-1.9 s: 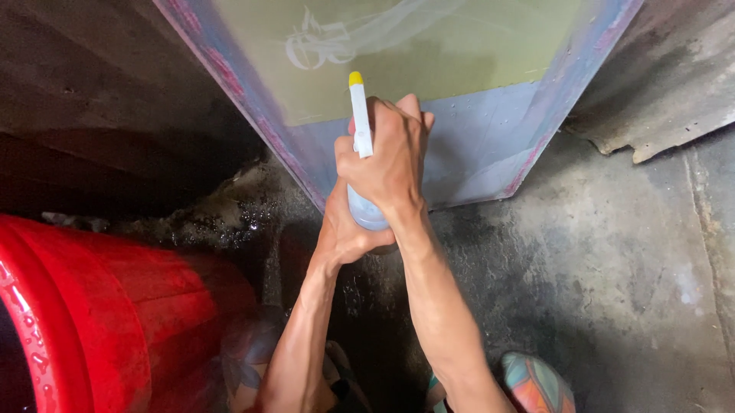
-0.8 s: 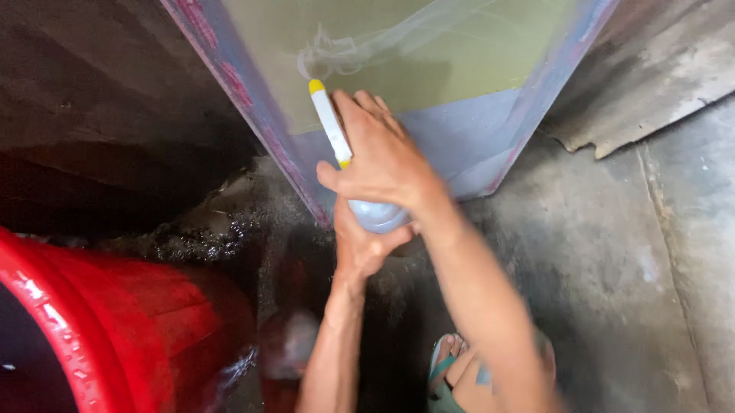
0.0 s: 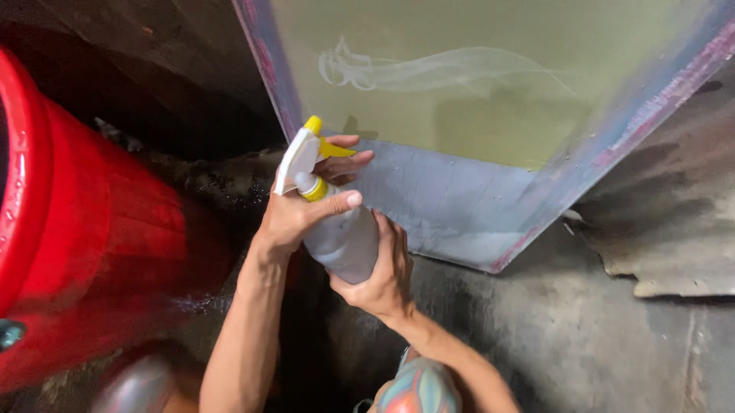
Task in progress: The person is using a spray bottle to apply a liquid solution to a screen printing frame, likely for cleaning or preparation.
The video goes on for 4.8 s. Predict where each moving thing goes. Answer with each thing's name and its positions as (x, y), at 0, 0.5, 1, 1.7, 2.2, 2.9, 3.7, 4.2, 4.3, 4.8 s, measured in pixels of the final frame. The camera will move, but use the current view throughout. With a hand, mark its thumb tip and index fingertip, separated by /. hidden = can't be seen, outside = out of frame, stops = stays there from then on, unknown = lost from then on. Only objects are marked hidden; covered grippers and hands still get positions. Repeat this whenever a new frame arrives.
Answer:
white spray bottle with yellow nozzle: (330, 212) (339, 212) (342, 209) (312, 288) (297, 293) (299, 283) (354, 267) (358, 276) stops
left hand: (365, 202)/(352, 135) (365, 170)/(344, 161) (369, 161)/(351, 158) (305, 274)/(305, 232) (300, 271)/(300, 260) (305, 259)/(306, 240) (341, 290)/(350, 244) (359, 256)/(362, 242) (361, 258)/(362, 245) (349, 272)/(353, 253)
right hand: (329, 267)/(375, 212) (349, 272)/(381, 211) (343, 269)/(383, 206) (380, 152)/(252, 138) (364, 180)/(266, 160) (294, 233)/(284, 220) (331, 266)/(332, 258) (342, 266)/(344, 260) (341, 267)/(339, 258) (341, 270)/(328, 263)

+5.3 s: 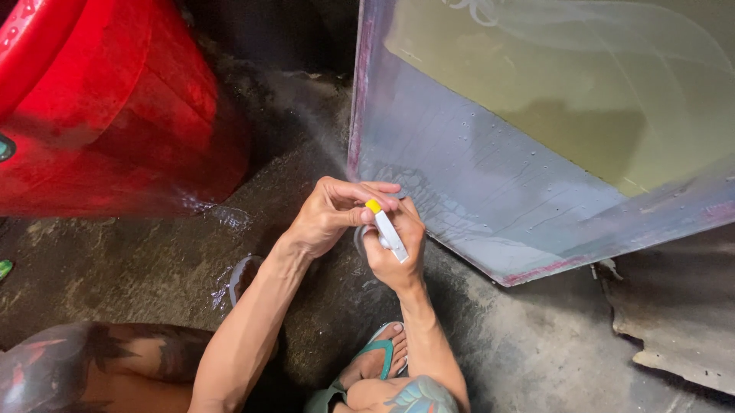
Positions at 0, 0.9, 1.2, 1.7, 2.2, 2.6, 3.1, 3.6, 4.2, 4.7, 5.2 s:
white spray bottle with yellow nozzle: (380, 234) (391, 232) (431, 201) (409, 198) (380, 212) (401, 219) (412, 204) (417, 154) (421, 128) (419, 129) (412, 113)
left hand: (378, 217)/(386, 207) (395, 222)/(399, 170) (420, 281)/(424, 189) (385, 280)/(427, 200) (413, 147)/(426, 171) (444, 146)/(442, 179) (425, 128)/(474, 128) (410, 242)/(435, 151) (422, 218)/(439, 140) (420, 220)/(437, 138) (421, 205)/(435, 123)
right hand: (371, 221)/(367, 221) (382, 216)/(378, 206) (433, 163)/(441, 143) (414, 163)/(422, 136) (388, 197)/(395, 168) (409, 206)/(414, 177) (416, 182)/(422, 159) (425, 123)/(426, 116) (426, 98)/(435, 93) (426, 100)/(436, 96) (416, 81)/(427, 78)

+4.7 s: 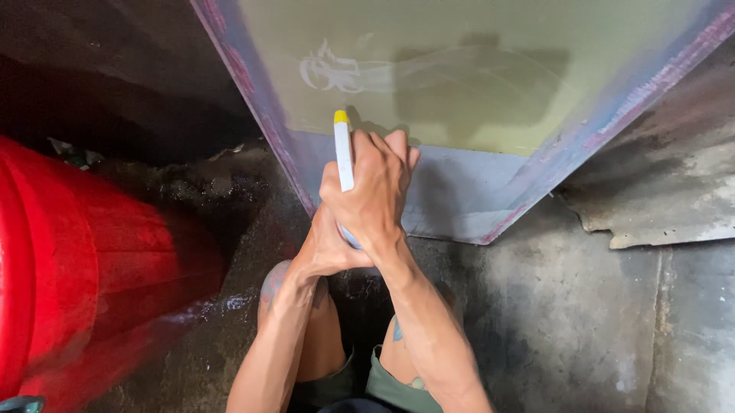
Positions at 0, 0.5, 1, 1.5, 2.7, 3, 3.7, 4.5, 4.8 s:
white spray bottle with yellow nozzle: (348, 189) (336, 184) (356, 182) (366, 188) (390, 199) (384, 200) (377, 206) (361, 204) (354, 204)
left hand: (386, 255)/(366, 183) (380, 248)/(358, 175) (385, 248)/(374, 184) (389, 249)/(385, 185) (408, 259)/(407, 197) (410, 262)/(401, 197) (406, 266)/(394, 204) (393, 263)/(375, 193) (388, 263)/(370, 190)
right hand: (341, 172)/(347, 164) (326, 165)/(333, 159) (346, 164)/(353, 157) (359, 168)/(363, 157) (381, 182)/(388, 175) (372, 185)/(378, 174) (365, 187)/(367, 170) (346, 191)/(350, 180) (337, 191)/(342, 179)

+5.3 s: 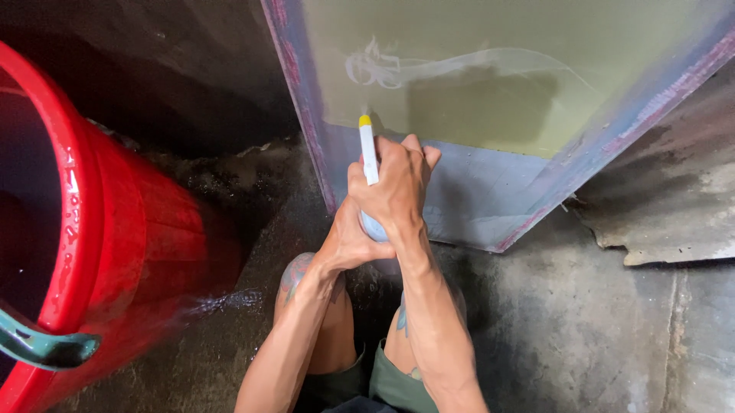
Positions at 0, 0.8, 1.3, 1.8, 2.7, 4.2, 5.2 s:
white spray bottle with yellow nozzle: (373, 187) (362, 181) (362, 179) (374, 180) (352, 173) (422, 218) (418, 205)
left hand: (404, 248)/(389, 183) (396, 236)/(378, 171) (402, 235)/(379, 156) (403, 241)/(390, 178) (389, 231)/(373, 171) (476, 188)/(464, 162) (466, 172)/(451, 175)
right hand: (358, 175)/(366, 172) (349, 166)/(352, 153) (353, 166)/(356, 164) (364, 163)/(366, 144) (332, 160)/(349, 157) (398, 280)/(435, 218) (394, 274)/(421, 212)

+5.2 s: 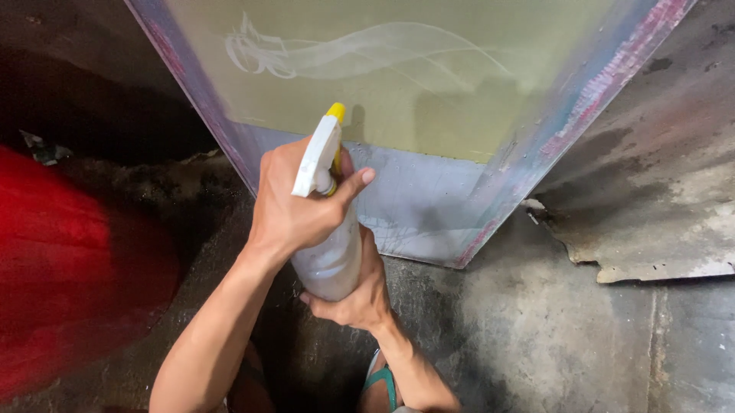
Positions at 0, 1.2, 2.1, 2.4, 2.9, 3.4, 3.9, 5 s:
white spray bottle with yellow nozzle: (325, 218) (388, 218) (414, 232) (419, 238) (408, 245) (395, 240) (380, 234) (350, 219)
left hand: (364, 177)/(347, 180) (413, 192)/(419, 182) (453, 209)/(461, 201) (474, 211)/(469, 201) (466, 225)/(456, 203) (458, 215)/(433, 199) (437, 206)/(419, 187) (394, 175)/(378, 175)
right hand: (308, 299)/(347, 225) (348, 292)/(387, 227) (367, 314)/(405, 240) (374, 311)/(411, 245) (363, 316)/(404, 241) (358, 310)/(393, 234) (348, 306)/(379, 231) (333, 296)/(355, 220)

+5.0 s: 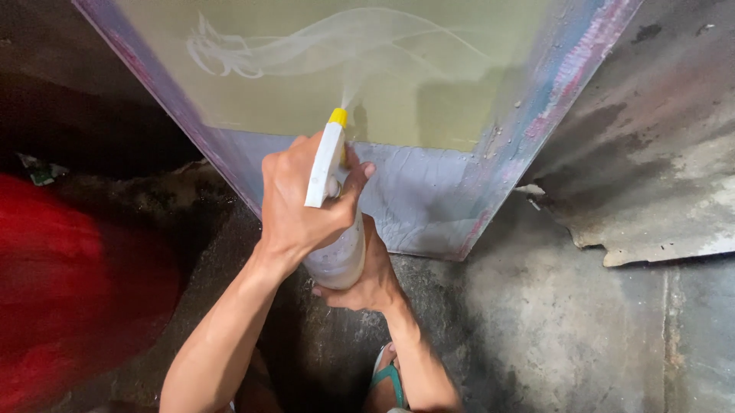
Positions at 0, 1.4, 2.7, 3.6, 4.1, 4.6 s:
white spray bottle with yellow nozzle: (332, 216) (311, 223) (297, 223) (305, 220) (296, 223) (280, 221)
left hand: (370, 167)/(353, 168) (356, 187)/(330, 171) (340, 185)/(315, 175) (354, 166)/(318, 170) (335, 167)/(306, 177) (311, 165)/(289, 169)
right hand: (323, 296)/(342, 217) (309, 300)/(329, 226) (294, 300)/(321, 226) (294, 290)/(305, 229) (289, 295)/(305, 222) (278, 307)/(295, 231)

